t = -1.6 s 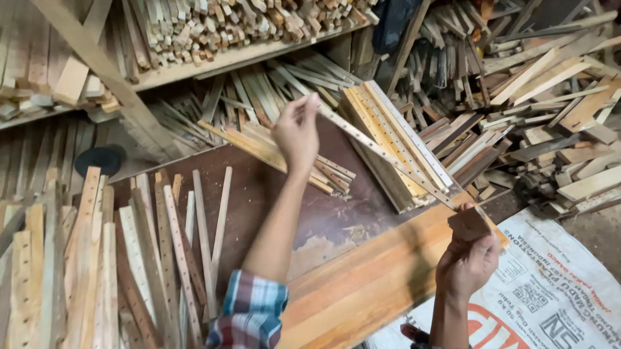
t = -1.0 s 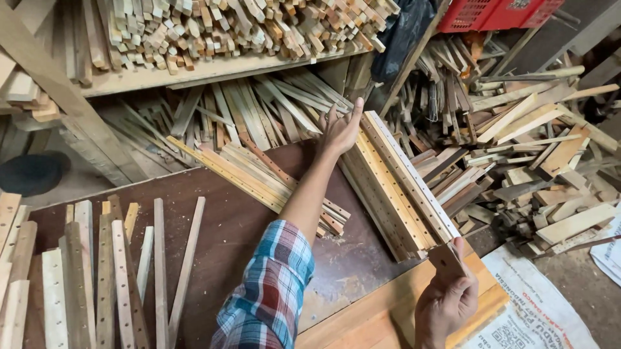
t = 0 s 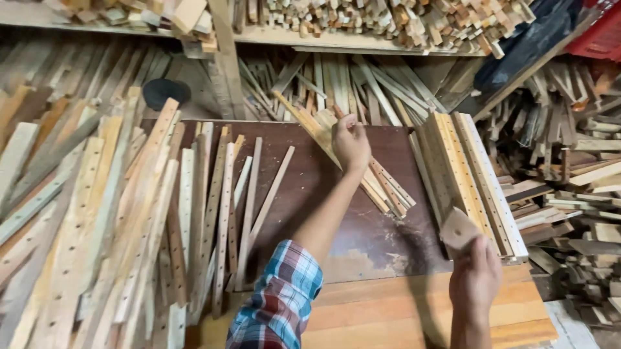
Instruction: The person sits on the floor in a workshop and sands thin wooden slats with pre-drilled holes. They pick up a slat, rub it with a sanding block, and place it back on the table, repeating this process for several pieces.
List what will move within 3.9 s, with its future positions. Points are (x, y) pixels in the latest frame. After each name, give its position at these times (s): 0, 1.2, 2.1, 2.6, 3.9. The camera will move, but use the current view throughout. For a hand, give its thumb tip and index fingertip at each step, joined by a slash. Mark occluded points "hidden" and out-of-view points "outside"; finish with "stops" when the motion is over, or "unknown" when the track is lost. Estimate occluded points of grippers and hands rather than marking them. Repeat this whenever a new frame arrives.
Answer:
folded sandpaper disc: (459, 231) (379, 217) (392, 299) (381, 280) (325, 277)
orange drilled wooden slat: hidden (341, 186) (310, 310) (322, 291) (332, 290)
small bunch of drilled wooden slats: (359, 165) (361, 188) stops
left hand: (359, 124)/(356, 118) (347, 259)/(334, 236) (256, 321)/(256, 305) (259, 311)/(257, 296) (273, 318)/(269, 305)
right hand: (483, 236)/(477, 258) (398, 226)/(391, 219) (381, 299)/(400, 277) (369, 288)/(381, 286) (347, 306)/(332, 283)

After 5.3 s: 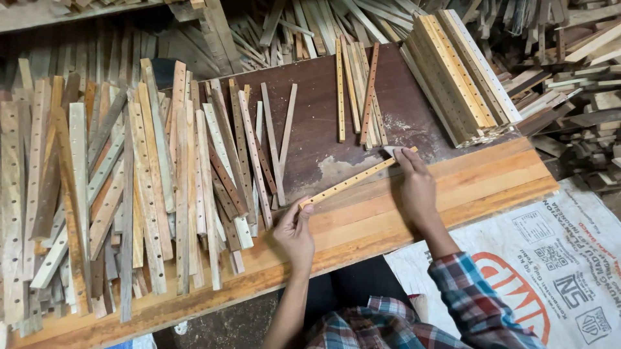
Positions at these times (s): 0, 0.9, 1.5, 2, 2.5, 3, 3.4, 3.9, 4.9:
folded sandpaper disc: (395, 152) (392, 152) (332, 185) (400, 161) (350, 170) (331, 189) (349, 176) (400, 153) (396, 154)
left hand: (313, 205)/(308, 197) (308, 205)/(303, 197) (310, 202)/(304, 195) (310, 205)/(300, 197) (312, 208)/(302, 201) (316, 207)/(308, 200) (318, 207)/(308, 201) (308, 200)/(298, 194) (315, 213)/(306, 211)
right hand: (408, 171)/(397, 153) (398, 176)/(386, 158) (350, 211)/(332, 190) (413, 172)/(395, 151) (371, 201)/(351, 177) (355, 212)/(328, 192) (370, 210)/(349, 179) (408, 167)/(402, 154) (400, 175)/(395, 154)

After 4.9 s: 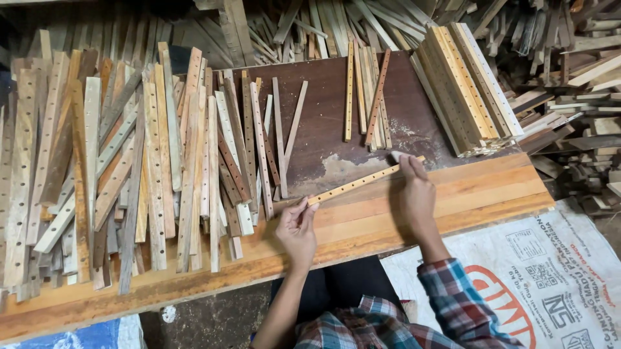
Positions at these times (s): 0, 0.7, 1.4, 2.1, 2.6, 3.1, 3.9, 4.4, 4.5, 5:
folded sandpaper disc: (401, 157) (347, 179) (329, 191) (391, 160) (364, 165) (441, 151) (495, 170) (470, 152) (470, 151) (441, 148)
orange drilled wooden slat: (365, 180) (366, 181) (366, 180) (364, 178) (364, 177) (359, 176) (468, 75) (467, 79) (467, 81) (471, 79)
yellow drilled wooden slat: (349, 90) (349, 90) (349, 90) (349, 90) (349, 90) (349, 90) (349, 90) (349, 90) (349, 90) (349, 73)
left hand: (317, 207)/(308, 204) (316, 208)/(307, 203) (319, 206)/(305, 204) (316, 206)/(301, 217) (319, 207)/(303, 219) (309, 205)/(293, 216) outside/(427, 24) outside/(443, 38) outside/(444, 17) (384, 67)/(380, 64)
right hand: (402, 178)/(399, 156) (368, 205)/(348, 182) (349, 210)/(327, 193) (403, 184)/(391, 161) (381, 193)/(365, 170) (448, 152)/(442, 153) (507, 169)/(506, 159) (479, 154)/(479, 142) (480, 152)/(479, 141) (451, 144)/(447, 131)

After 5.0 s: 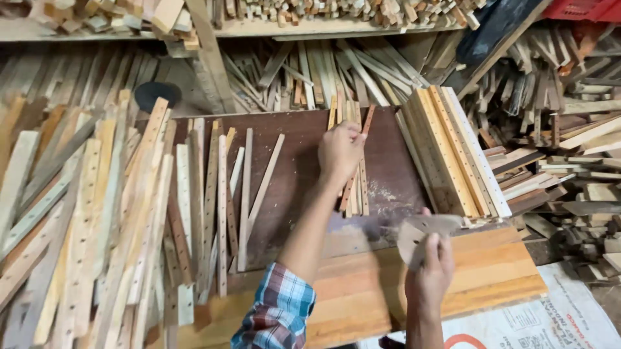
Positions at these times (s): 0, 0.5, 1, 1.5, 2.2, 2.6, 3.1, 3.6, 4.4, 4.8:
folded sandpaper disc: (423, 236) (360, 231) (376, 247) (365, 228) (300, 260) (281, 271) (315, 250) (354, 232) (365, 227) (361, 223)
yellow drilled wooden slat: (332, 131) (320, 150) (324, 243) (337, 239) (341, 241) (342, 241) (337, 242) (333, 243) stops
left hand: (365, 135)/(361, 132) (306, 204)/(303, 195) (262, 294)/(253, 283) (279, 292)/(258, 302) (272, 289)/(253, 300) (272, 286)/(254, 295) (271, 292)/(256, 294) (263, 284)/(249, 260) (266, 290)/(257, 283) (270, 291)/(261, 283)
right hand: (433, 234)/(430, 216) (364, 229)/(362, 219) (384, 263)/(378, 245) (325, 288)/(307, 262) (317, 291)/(297, 265) (302, 304)/(279, 277) (321, 279)/(304, 246) (372, 258)/(355, 236) (378, 256)/(367, 231) (366, 246)/(361, 223)

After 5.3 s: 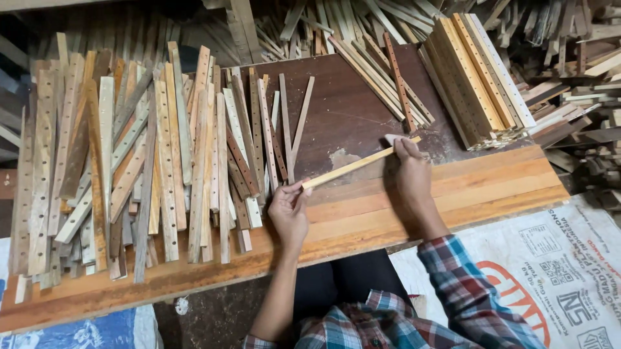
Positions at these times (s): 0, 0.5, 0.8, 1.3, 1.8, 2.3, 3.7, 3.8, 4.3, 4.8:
folded sandpaper disc: (396, 141) (381, 145) (387, 143) (369, 150) (345, 154) (317, 175) (400, 149) (401, 147) (408, 149) (387, 149)
left hand: (312, 190)/(303, 184) (305, 189)/(297, 183) (308, 192)/(299, 186) (306, 185)/(295, 177) (307, 189)/(301, 182) (307, 190)/(301, 184) (302, 188)/(293, 182) (301, 187)/(294, 181) (299, 193)/(291, 185) (297, 192)/(290, 184)
right hand: (398, 160)/(391, 139) (374, 147)/(371, 136) (393, 172)/(381, 144) (382, 179)/(365, 151) (357, 172)/(342, 154) (332, 206)/(315, 178) (412, 172)/(400, 149) (412, 171)/(401, 149) (416, 171)/(404, 150) (395, 173)/(381, 149)

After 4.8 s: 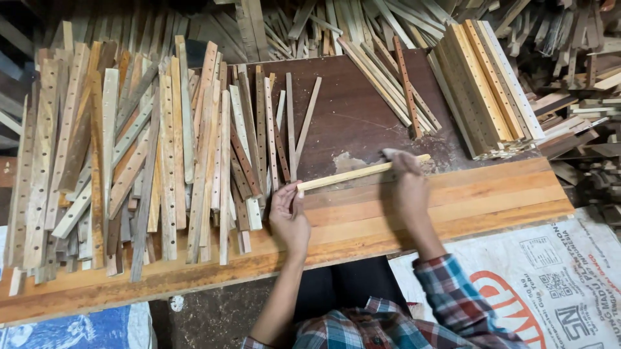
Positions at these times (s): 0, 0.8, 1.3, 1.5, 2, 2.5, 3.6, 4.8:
folded sandpaper disc: (393, 154) (391, 158) (387, 158) (337, 177) (347, 170) (389, 161) (500, 190) (451, 160)
yellow drilled wooden slat: (363, 172) (364, 174) (365, 173) (365, 177) (365, 175) (363, 177) (462, 90) (489, 81)
left hand: (301, 193)/(294, 185) (307, 192)/(295, 182) (310, 197)/(301, 188) (310, 200)/(300, 190) (308, 200)/(299, 191) (306, 201)/(298, 191) (425, 18)/(427, 8) (430, 52)/(421, 67)
right hand: (400, 178)/(388, 154) (402, 184)/(390, 160) (393, 192)/(380, 168) (355, 201)/(336, 183) (360, 196)/(343, 174) (396, 185)/(381, 160) (511, 186)/(505, 180) (463, 154)/(459, 165)

